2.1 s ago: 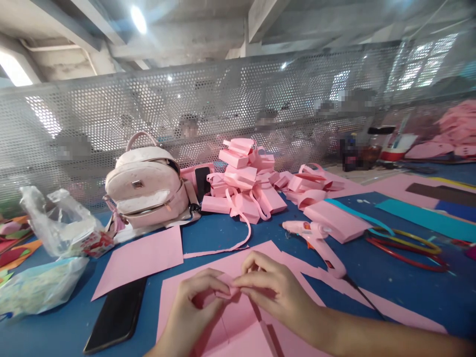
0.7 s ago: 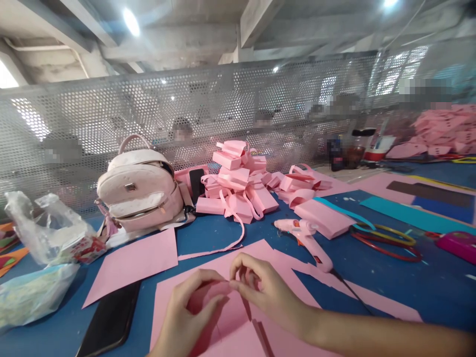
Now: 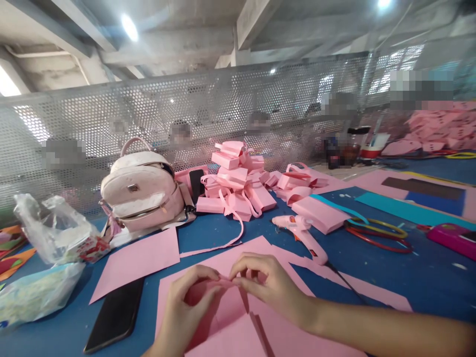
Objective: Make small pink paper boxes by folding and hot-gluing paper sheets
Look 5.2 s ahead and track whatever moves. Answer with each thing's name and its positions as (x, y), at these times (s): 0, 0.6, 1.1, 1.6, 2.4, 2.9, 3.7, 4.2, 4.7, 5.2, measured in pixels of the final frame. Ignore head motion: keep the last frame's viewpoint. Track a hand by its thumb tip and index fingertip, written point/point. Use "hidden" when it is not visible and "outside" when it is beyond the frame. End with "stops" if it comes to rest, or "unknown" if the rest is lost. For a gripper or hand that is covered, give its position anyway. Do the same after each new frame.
folded pink paper box: (226, 320) (230, 328) (229, 330) (227, 328) (225, 321) (230, 329) (235, 332) (232, 332) (235, 311) (243, 324)
left hand: (221, 282)/(220, 283) (226, 294)/(229, 302) (226, 292)/(229, 302) (226, 292)/(227, 300) (220, 280)/(218, 279) (221, 285)/(226, 290) (219, 292)/(223, 301) (221, 283)/(219, 297) (222, 279)/(222, 266) (225, 281)/(219, 312)
right hand: (232, 278)/(230, 283) (228, 289)/(229, 290) (224, 286)/(229, 294) (228, 285)/(231, 293) (229, 282)/(231, 286) (230, 288)/(234, 293) (231, 295)/(235, 299) (236, 290)/(239, 295) (238, 261)/(247, 271) (240, 267)/(236, 273)

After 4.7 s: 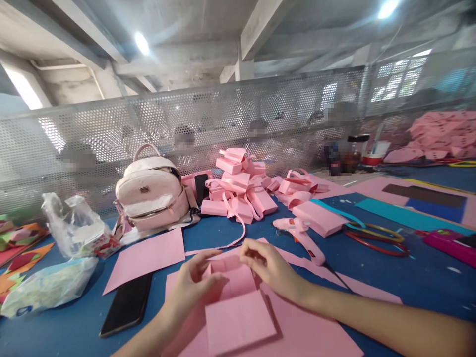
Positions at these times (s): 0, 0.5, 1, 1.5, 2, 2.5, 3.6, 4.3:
folded pink paper box: (237, 300) (244, 311) (249, 321) (249, 316) (252, 324) (252, 328) (249, 334) (249, 335)
left hand: (226, 272)/(226, 262) (228, 273)/(222, 302) (230, 279)/(218, 307) (234, 282)/(222, 307) (235, 287)/(228, 311) (238, 293)/(220, 315) stops
right hand: (240, 257)/(248, 265) (242, 262)/(238, 267) (231, 282)/(234, 288) (229, 286)/(222, 282) (232, 292)/(229, 292) (237, 286)/(228, 291) (230, 290)/(229, 295) (230, 285)/(233, 295)

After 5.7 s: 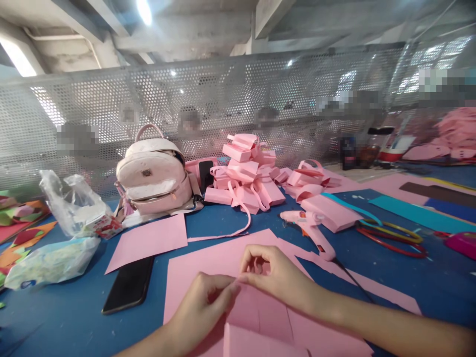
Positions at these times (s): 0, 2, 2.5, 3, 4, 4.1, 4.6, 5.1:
folded pink paper box: (259, 325) (249, 314) (252, 318) (247, 313) (236, 297) stops
pink hot glue gun: (307, 222) (307, 222) (307, 222) (301, 230) (286, 249) stops
left hand: (239, 280)/(226, 308) (240, 284)/(238, 263) (260, 289)/(252, 272) (245, 268)/(244, 271) (234, 261)/(234, 265) (235, 262)/(234, 267) stops

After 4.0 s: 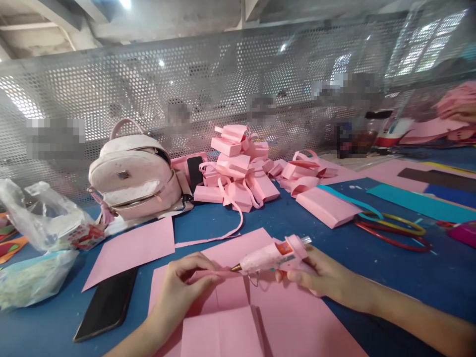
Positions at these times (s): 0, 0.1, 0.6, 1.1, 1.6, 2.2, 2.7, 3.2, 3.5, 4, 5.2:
folded pink paper box: (222, 316) (222, 316) (223, 315) (223, 316) (222, 314) (223, 308) (223, 308) (223, 307) (223, 307) (207, 316) (198, 318)
pink hot glue gun: (279, 256) (279, 256) (279, 257) (279, 257) (282, 256) (284, 254) (286, 254) (287, 250) (288, 248) (284, 248) (281, 252)
left hand: (220, 272)/(221, 277) (221, 274)/(220, 280) (221, 275)/(220, 283) (222, 276)/(221, 283) (218, 273)/(218, 281) (215, 270)/(216, 278) (212, 269)/(216, 276) (212, 268)/(216, 275) (212, 268)/(216, 273) (216, 271)/(215, 272) (211, 291)/(221, 295)
right hand: (279, 268)/(279, 277) (279, 268)/(280, 280) (279, 270)/(290, 286) (280, 274)/(302, 289) (282, 270)/(289, 283) (283, 268)/(286, 281) (287, 269)/(290, 277) (287, 262)/(287, 270) (284, 262)/(286, 273) (287, 257)/(287, 270) (283, 262)/(288, 269)

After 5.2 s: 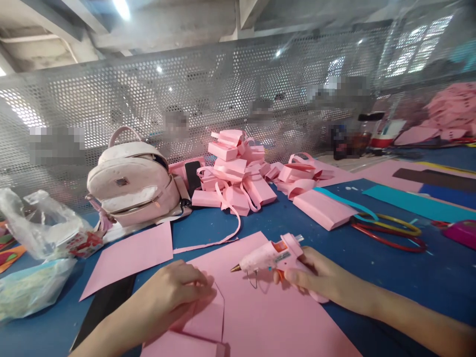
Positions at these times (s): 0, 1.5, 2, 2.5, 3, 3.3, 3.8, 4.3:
folded pink paper box: (195, 325) (191, 324) (190, 322) (175, 287) (158, 323) (156, 323) (159, 330) (154, 332)
pink hot glue gun: (277, 256) (277, 249) (279, 240) (302, 227) (251, 291) (248, 293) (247, 293) (246, 275)
left hand: (208, 296)/(218, 301) (196, 293)/(196, 289) (192, 286)/(188, 285) (167, 256)/(177, 257) (160, 273)/(174, 275) (160, 273)/(173, 275) (162, 275)/(174, 278) (158, 277)/(171, 282)
right hand: (278, 266)/(285, 273) (278, 259)/(291, 272) (280, 248)/(296, 270) (300, 243)/(285, 262) (234, 341)/(241, 332) (225, 342)/(234, 334) (226, 338)/(238, 341) (235, 312)/(252, 329)

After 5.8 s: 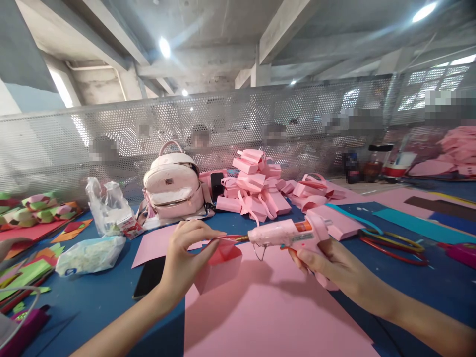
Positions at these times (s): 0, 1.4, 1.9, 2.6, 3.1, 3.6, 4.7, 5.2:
folded pink paper box: (219, 264) (223, 264) (224, 261) (224, 253) (223, 262) (225, 261) (227, 272) (228, 272)
pink hot glue gun: (297, 234) (301, 207) (311, 229) (321, 229) stops
left hand: (218, 235)/(227, 240) (223, 231)/(220, 241) (223, 228)/(222, 234) (218, 240)/(228, 243) (215, 239)/(223, 246) (217, 245)/(229, 247) (219, 245)/(227, 250) (219, 244)/(226, 251)
right hand: (296, 242)/(302, 266) (297, 213)/(296, 227) (312, 235)/(309, 237) (306, 255)/(302, 254) (235, 240)/(235, 236) (242, 233)/(241, 240) (244, 236)/(242, 243) (243, 238)/(242, 243)

